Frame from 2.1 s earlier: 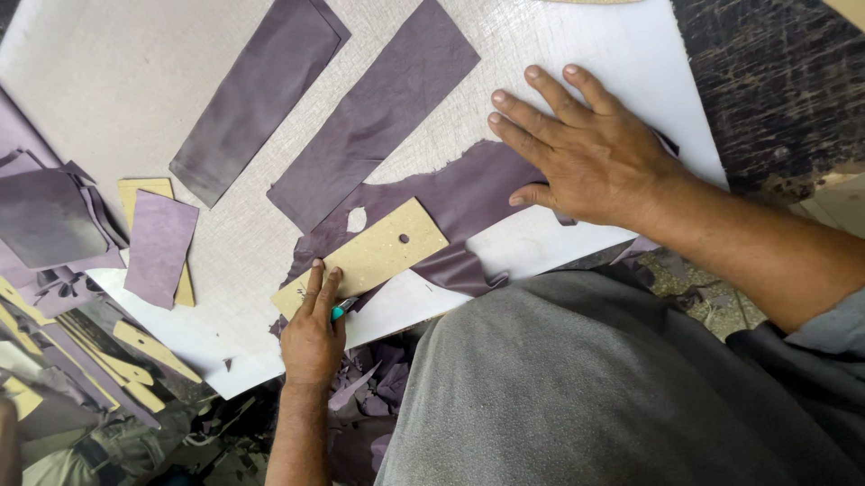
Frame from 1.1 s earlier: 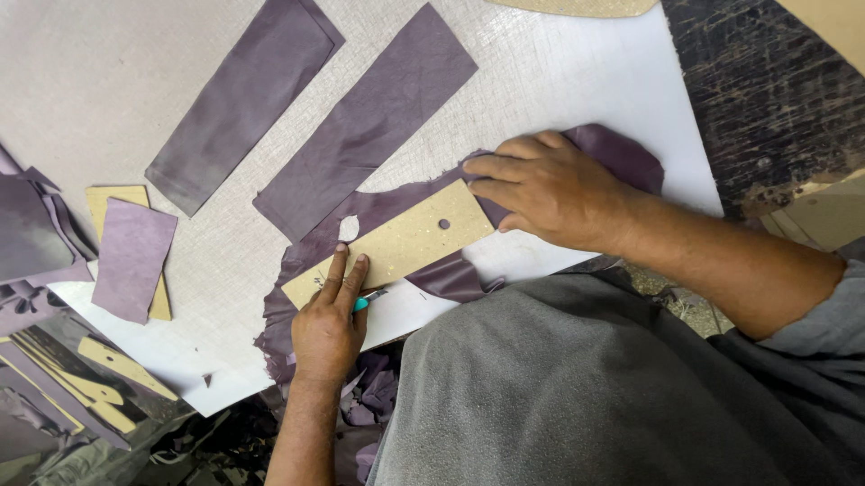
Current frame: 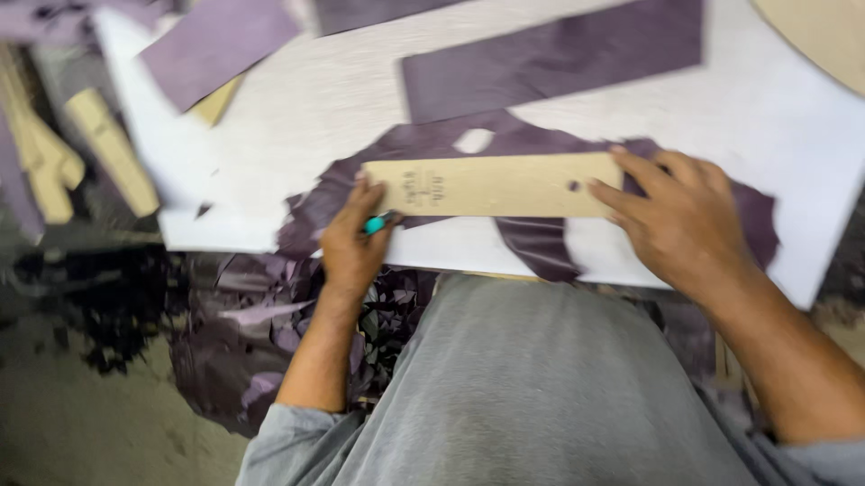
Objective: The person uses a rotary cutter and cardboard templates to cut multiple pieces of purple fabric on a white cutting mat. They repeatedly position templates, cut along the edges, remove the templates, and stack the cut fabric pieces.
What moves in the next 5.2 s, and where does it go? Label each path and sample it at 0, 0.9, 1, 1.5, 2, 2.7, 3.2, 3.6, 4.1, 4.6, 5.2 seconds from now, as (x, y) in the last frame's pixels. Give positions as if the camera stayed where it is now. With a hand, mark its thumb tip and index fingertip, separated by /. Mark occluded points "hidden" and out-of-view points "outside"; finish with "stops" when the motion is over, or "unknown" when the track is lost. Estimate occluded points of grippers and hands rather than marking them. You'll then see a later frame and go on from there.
teal-handled cutting knife: (377, 224) (427, 355) (423, 357) (398, 338) (278, 225) (544, 88) outside (581, 149) (344, 163) (354, 187) (343, 257)
long rectangular cardboard template: (492, 186) (536, 214) (541, 217) (524, 214) (486, 188) (464, 193) (474, 189) (508, 183) (485, 189) (482, 186) (497, 186)
left hand: (397, 212)/(381, 181) (442, 361)/(456, 329) (445, 365)/(460, 331) (428, 340)/(439, 309) (308, 222)/(295, 192) (572, 188)/(585, 182) (579, 114)/(594, 116) (560, 160)/(569, 150) (336, 174)/(349, 167) (349, 198)/(347, 175) (343, 256)/(349, 238)
right hand: (611, 217)/(591, 190) (605, 198)/(603, 157) (606, 197)/(613, 147) (618, 212)/(603, 179) (605, 213)/(587, 188) (456, 224)/(476, 189) (458, 222)/(477, 187) (464, 222)/(480, 214) (472, 226)/(491, 196) (410, 223)/(388, 190) (410, 216)/(377, 181)

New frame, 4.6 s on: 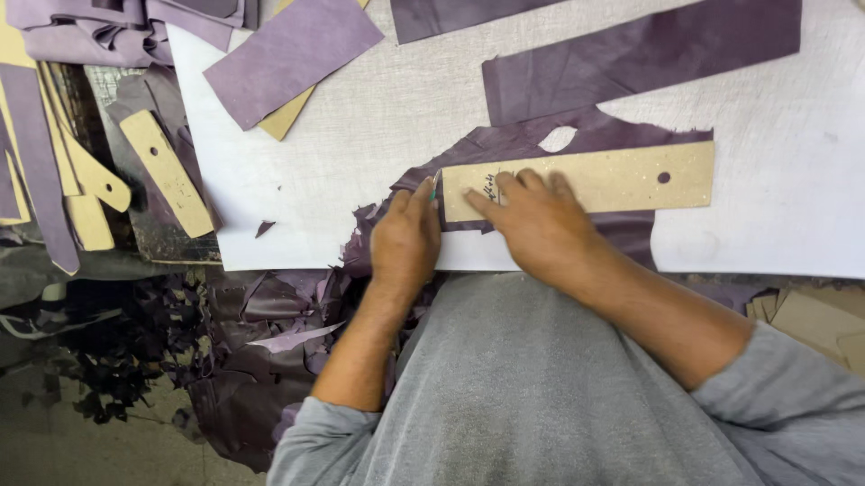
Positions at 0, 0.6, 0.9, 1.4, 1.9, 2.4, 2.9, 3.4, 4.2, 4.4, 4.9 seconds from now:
teal-handled cutting knife: (435, 193) (424, 266) hidden hidden hidden hidden hidden hidden hidden (466, 180) (549, 180)
long rectangular cardboard template: (578, 182) (589, 182) (580, 184) (557, 197) (565, 190) (560, 194) (555, 192) (554, 193) (555, 191) (556, 195) (557, 219)
left hand: (430, 204)/(427, 181) (425, 265)/(427, 246) (389, 276)/(394, 269) (620, 232)/(653, 204) (451, 238)/(483, 214) (520, 236)/(547, 217) (582, 228)/(619, 205) (592, 235)/(627, 211) (525, 225)/(550, 211) (495, 190)/(495, 169) (551, 177)/(548, 165)
right hand: (501, 225)/(474, 193) (498, 218)/(460, 185) (566, 196)/(528, 178) (592, 175)/(575, 159) (616, 169)/(570, 166) (591, 178)/(577, 159) (594, 174)/(582, 155) (591, 174)/(577, 161) (598, 168)/(581, 159) (616, 207)/(594, 173) (624, 200)/(654, 145)

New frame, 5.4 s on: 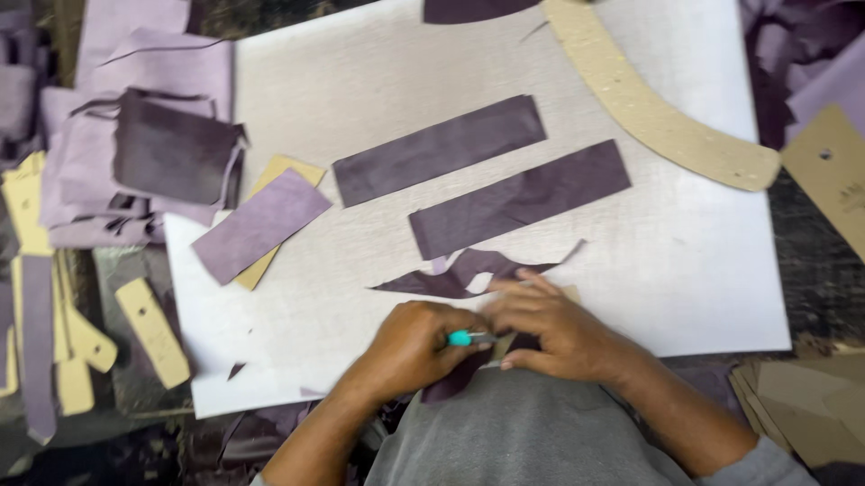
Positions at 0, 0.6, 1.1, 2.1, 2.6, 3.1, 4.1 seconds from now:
teal-handled cutting knife: (462, 337) (406, 223) (421, 235) (343, 157) hidden hidden (356, 353)
long rectangular cardboard template: (520, 337) (480, 345) (480, 345) (480, 345) (480, 345) (480, 345) (449, 334)
ragged purple leather piece with hole: (473, 270) (473, 270) (473, 270) (473, 270) (455, 280) (447, 289) (448, 284)
dark purple leather strip: (459, 374) (519, 208) (526, 202) (439, 140) hidden hidden hidden
purple leather rectangular strip: (520, 198) (520, 198) (529, 171) (419, 137) hidden hidden hidden
stack of purple leather strips: (438, 150) (438, 150) (438, 150) (420, 137) hidden hidden (227, 163)
small dark purple leather offcut: (547, 350) (547, 350) (547, 350) (547, 350) (547, 350) (547, 350) (539, 366)
left hand: (482, 350)/(486, 332) (424, 236)/(411, 230) (430, 238)/(421, 230) (362, 164)/(347, 154) unknown
right hand: (505, 362)/(495, 323) (597, 194)/(603, 176) (596, 174)/(615, 160) (500, 175)/(507, 129) (459, 285)/(452, 243) (471, 274)/(465, 247) (558, 371)/(567, 366)

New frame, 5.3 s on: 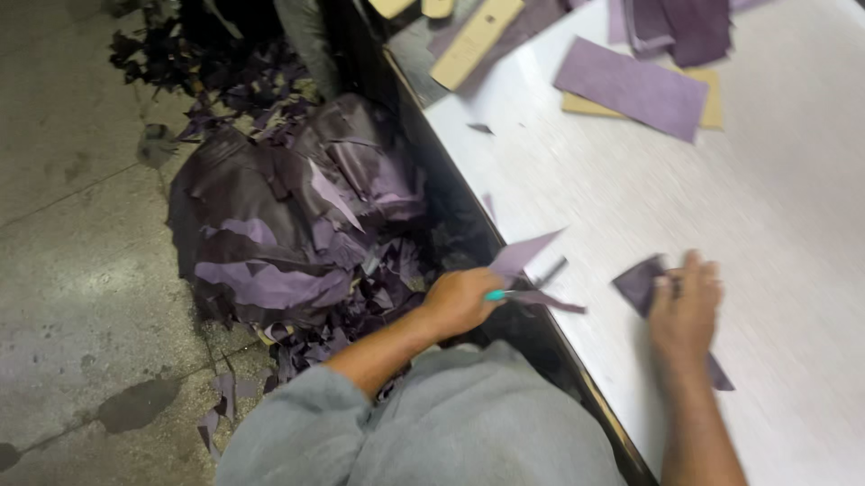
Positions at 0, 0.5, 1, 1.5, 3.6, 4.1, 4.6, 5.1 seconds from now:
teal-handled cutting knife: (497, 296) (299, 324) (344, 275) (340, 289) (574, 230) (577, 234) (580, 238) (583, 241)
triangular purple leather piece: hidden hidden hidden hidden outside outside outside (740, 384)
left hand: (504, 299)/(505, 285) (313, 326)/(304, 322) (357, 274)/(350, 273) (350, 288)/(343, 288) (601, 232)/(613, 227) unknown
right hand: (663, 279)/(697, 253) (513, 231)/(535, 194) (543, 253)/(567, 218) (544, 250)/(564, 221) outside outside outside (642, 411)/(696, 364)

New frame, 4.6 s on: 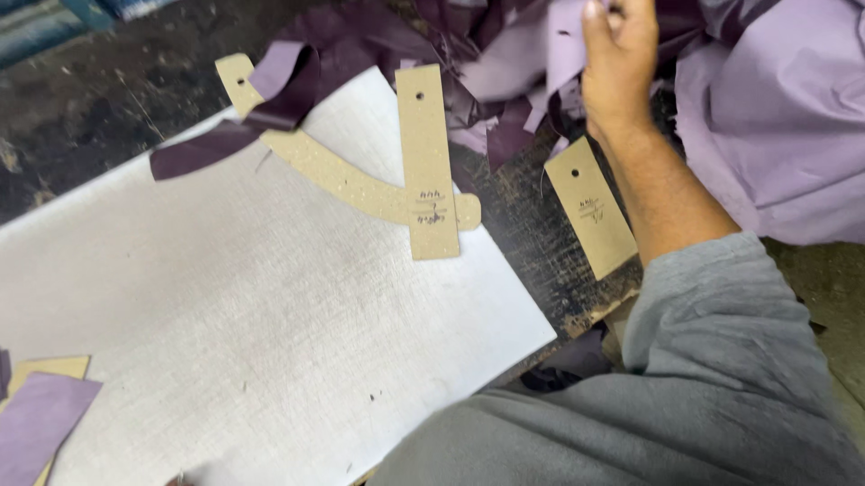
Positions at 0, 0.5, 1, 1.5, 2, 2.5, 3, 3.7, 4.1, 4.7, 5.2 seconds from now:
teal-handled cutting knife: outside outside (201, 482) (278, 445) outside outside outside outside outside (166, 451) (203, 352)
wide cardboard template: (591, 208) (549, 241) (549, 241) (549, 241) hidden hidden hidden hidden hidden hidden hidden
triangular purple leather piece: (541, 54) (333, 338) (337, 338) (334, 329) (186, 462) (207, 455) (194, 442) stops
short tapered cardboard template: outside outside outside outside outside outside (230, 445) (281, 407) (278, 409) (266, 421) (261, 427)
right hand: (581, 4)/(589, 3) (367, 427)/(319, 375) (369, 321)/(352, 265) (431, 322)/(420, 312) outside/(272, 450) (311, 398)/(319, 339) (322, 384)/(322, 342) (327, 382)/(325, 367) (318, 390)/(314, 375) (256, 470)/(265, 413) (253, 471)/(264, 410)

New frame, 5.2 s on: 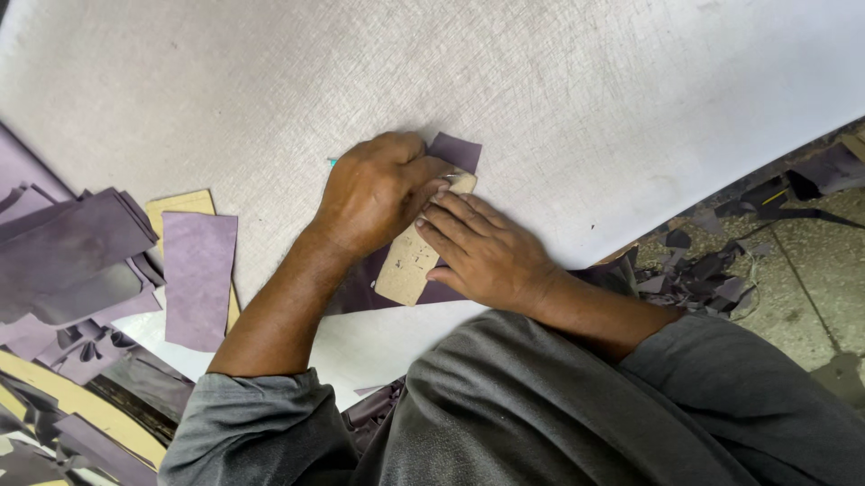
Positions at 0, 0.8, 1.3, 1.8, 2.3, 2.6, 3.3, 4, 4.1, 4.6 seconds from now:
teal-handled cutting knife: (335, 163) (385, 162) (414, 161) (365, 305) (329, 296) (248, 299) hidden hidden hidden (425, 287)
triangular purple leather piece: (368, 277) (368, 277) (368, 277) (368, 277) (368, 277) (362, 261) (366, 256) (366, 256) (366, 256) (363, 214)
short tapered cardboard template: (422, 239) (423, 230) (437, 213) (426, 222) (430, 220) (427, 222) (423, 232) (424, 234) (423, 234) (433, 211)
left hand: (440, 185)/(439, 168) (375, 163)/(374, 156) (417, 177)/(408, 161) (370, 311)/(367, 294) (398, 313)/(408, 299) (329, 296)/(333, 290) (456, 238)/(452, 196) (400, 356)/(399, 319) (397, 356)/(397, 323) (438, 276)/(401, 256)
right hand: (429, 283)/(422, 222) (430, 280)/(425, 221) (432, 273)/(437, 218) (433, 272)/(434, 215) (432, 280)/(435, 220) (433, 279)/(433, 220) (445, 191)/(438, 161) (442, 189)/(434, 164) (433, 185)/(423, 162) (400, 144)/(416, 135)

